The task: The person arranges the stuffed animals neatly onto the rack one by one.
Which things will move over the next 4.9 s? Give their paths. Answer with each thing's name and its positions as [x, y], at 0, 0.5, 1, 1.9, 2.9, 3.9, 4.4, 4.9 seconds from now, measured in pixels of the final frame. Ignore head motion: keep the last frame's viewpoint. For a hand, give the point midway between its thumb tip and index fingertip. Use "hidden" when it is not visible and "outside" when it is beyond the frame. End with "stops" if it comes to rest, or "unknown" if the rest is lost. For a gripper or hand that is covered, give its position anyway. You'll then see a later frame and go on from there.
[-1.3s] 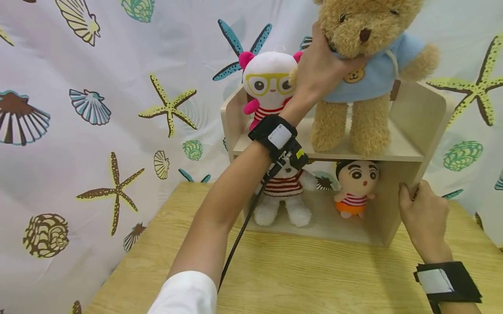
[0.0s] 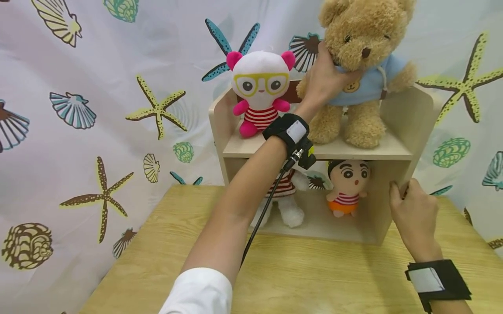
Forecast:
left hand: [344, 60] [340, 64] [339, 64] [335, 73] [331, 74] [312, 86] [299, 96] [283, 108]

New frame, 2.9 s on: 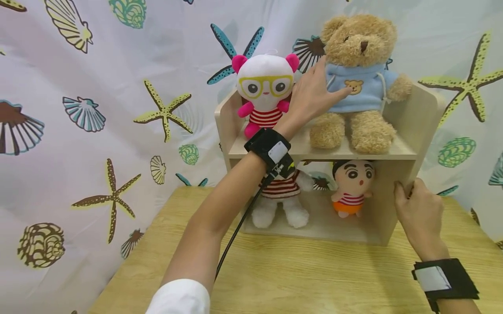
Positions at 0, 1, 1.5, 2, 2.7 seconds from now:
left hand: [334, 75] [315, 87] [303, 97] [287, 109] [266, 124]

